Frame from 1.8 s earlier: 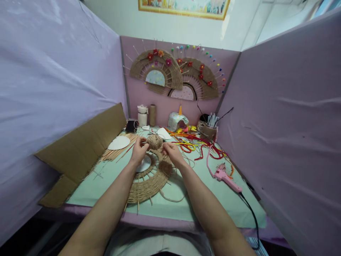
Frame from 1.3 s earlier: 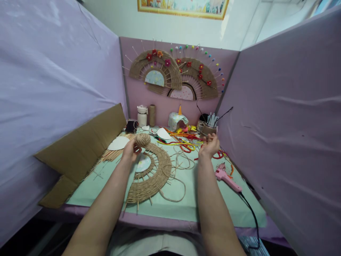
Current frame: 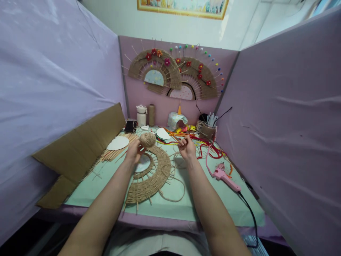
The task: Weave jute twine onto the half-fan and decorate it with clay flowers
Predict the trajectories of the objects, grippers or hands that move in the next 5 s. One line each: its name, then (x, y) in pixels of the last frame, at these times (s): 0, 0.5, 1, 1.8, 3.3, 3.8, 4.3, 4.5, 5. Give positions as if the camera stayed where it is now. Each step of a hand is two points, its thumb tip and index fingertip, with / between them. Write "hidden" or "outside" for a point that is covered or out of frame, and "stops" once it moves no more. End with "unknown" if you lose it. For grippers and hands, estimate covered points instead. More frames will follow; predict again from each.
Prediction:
ball of jute twine: (148, 139) (143, 132) (162, 118) (158, 125) stops
undecorated woven jute half-fan: (152, 178) (152, 178) (152, 178) (157, 178) (151, 171) (150, 169) (153, 151) (153, 150) (151, 149)
loose strand of jute twine: (178, 153) (183, 159) (184, 155) (180, 160) (173, 172) (173, 171) (170, 165) (172, 164) (177, 159)
left hand: (143, 141)/(141, 140) (140, 135)/(137, 132) (156, 118)/(156, 119) (148, 159)/(144, 149) (154, 149)/(155, 147) (152, 147)/(153, 145) (141, 141)/(143, 138) stops
right hand: (188, 131)/(186, 139) (220, 140)/(216, 139) (208, 135)/(207, 136) (187, 143)/(191, 140) (172, 139)/(172, 142) (176, 139)/(176, 139) (173, 137)/(171, 134) (177, 134)/(174, 132) (194, 134)/(192, 139)

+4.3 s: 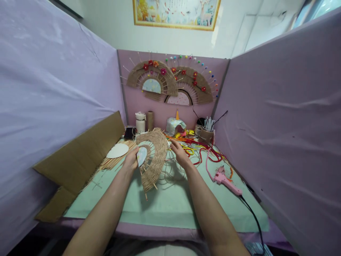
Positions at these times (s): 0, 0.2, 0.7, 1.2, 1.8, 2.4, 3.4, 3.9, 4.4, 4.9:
undecorated woven jute half-fan: (153, 158) (153, 157) (151, 156) (160, 173) (150, 184) (149, 192) (157, 201) (155, 206) (155, 204) (161, 201)
loose strand of jute twine: (170, 171) (172, 170) (178, 165) (182, 166) (180, 165) (181, 163) (179, 159) (182, 163) (184, 166) (185, 169)
left hand: (140, 148)/(143, 145) (139, 148)/(142, 144) (140, 147)/(142, 144) (152, 153)/(154, 151) (147, 157)/(149, 156) (150, 164)/(152, 162) (155, 170)/(158, 168) (156, 174)/(160, 172) (156, 173)/(160, 171) (157, 170)/(158, 168)
right hand: (172, 143)/(170, 139) (176, 140)/(173, 138) (193, 139)/(190, 143) (179, 139)/(173, 140) (171, 148)/(171, 151) (171, 149)/(174, 150) (173, 144)/(173, 147) (172, 146)/(171, 149) (167, 155)/(168, 155) (170, 153)/(171, 153)

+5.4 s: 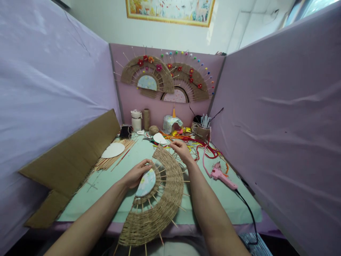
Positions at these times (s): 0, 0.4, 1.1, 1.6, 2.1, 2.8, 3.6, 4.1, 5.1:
undecorated woven jute half-fan: (159, 196) (164, 192) (167, 197) (165, 196) (165, 196) (158, 189) (158, 193) (159, 166) (155, 158)
loose strand of jute twine: (178, 159) (180, 162) (184, 168) (180, 163) (181, 166) (178, 164) (180, 168) (179, 158) (176, 158)
left hand: (154, 166)/(153, 165) (155, 163)/(154, 161) (153, 146)/(159, 146) (151, 146)/(157, 144) (150, 145)/(156, 144) (138, 144)/(144, 141) (145, 175)/(147, 167) (148, 148)/(149, 142) (141, 147)/(141, 141)
right hand: (170, 144)/(170, 147) (170, 143)/(169, 149) (165, 150)/(165, 155) (169, 143)/(167, 149) (167, 147)/(166, 154) (166, 146)/(168, 154) (163, 157)/(173, 159) (179, 134)/(174, 141) (176, 137)/(171, 143)

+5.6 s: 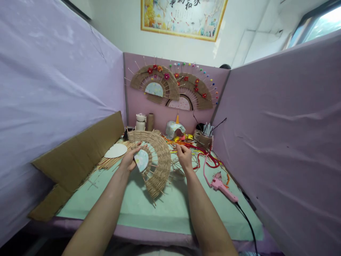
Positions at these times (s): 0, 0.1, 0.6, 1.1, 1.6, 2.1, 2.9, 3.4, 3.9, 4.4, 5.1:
undecorated woven jute half-fan: (154, 156) (153, 155) (151, 152) (150, 148) (148, 148) (146, 148) (143, 146) (143, 147) (141, 147) (141, 145) (142, 138)
loose strand of jute twine: (176, 165) (176, 165) (175, 164) (173, 166) (170, 165) (169, 168) (167, 169) (168, 171) (167, 172) stops
left hand: (141, 148)/(141, 142) (141, 147)/(140, 142) (138, 146)/(139, 139) (135, 146)/(135, 139) (135, 145)/(134, 139) (133, 145)/(131, 140) (131, 145)/(128, 142) (131, 145)/(128, 142) (128, 146)/(125, 144) (128, 146)/(125, 144) (142, 146)/(143, 142)
right hand: (177, 144)/(175, 151) (177, 144)/(176, 151) (178, 143)/(173, 149) (172, 146)/(169, 154) (172, 148)/(168, 155) (173, 153)/(170, 159) (169, 155)/(167, 162) (170, 159)/(168, 167) (170, 162)/(169, 171) (163, 166)/(163, 172) (165, 164)/(165, 171)

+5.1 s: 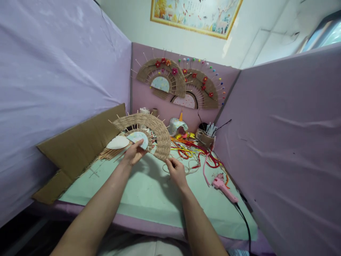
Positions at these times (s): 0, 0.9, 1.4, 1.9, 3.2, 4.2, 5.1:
undecorated woven jute half-fan: (145, 132) (141, 129) (140, 128) (147, 133) (152, 141) (155, 146) (155, 155)
loose strand of jute twine: (166, 168) (167, 167) (167, 167) (168, 166) (171, 168) (173, 166) (173, 170)
left hand: (144, 140)/(146, 136) (141, 139)/(143, 133) (142, 139)/(142, 133) (143, 141)/(146, 136) (144, 141)/(147, 141) (146, 144)/(149, 143) (146, 148)/(150, 146)
right hand: (166, 159)/(167, 166) (165, 159)/(163, 161) (166, 161)/(162, 163) (172, 157)/(170, 160) (172, 158)/(172, 160) (176, 157)/(174, 157) (173, 159)/(170, 161)

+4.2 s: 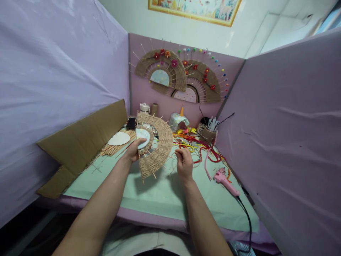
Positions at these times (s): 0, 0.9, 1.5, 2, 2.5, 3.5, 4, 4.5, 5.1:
undecorated woven jute half-fan: (156, 142) (156, 150) (156, 151) (156, 155) (148, 150) (147, 158) (146, 162) (145, 168) (146, 174)
loose strand of jute twine: (174, 161) (174, 165) (175, 165) (182, 164) (179, 163) (172, 149) (174, 158) (178, 157) (182, 154)
left hand: (146, 140)/(149, 138) (146, 143)/(150, 142) (147, 144)/(151, 142) (148, 147)/(151, 147) (140, 140)/(145, 142) unknown
right hand: (177, 152)/(175, 152) (173, 154)/(171, 156) (181, 151)/(179, 151) (186, 149)/(186, 149) (174, 144)/(173, 145) (173, 142)/(175, 146) (172, 148)/(173, 151) (175, 145)/(175, 148) (180, 142)/(179, 145)

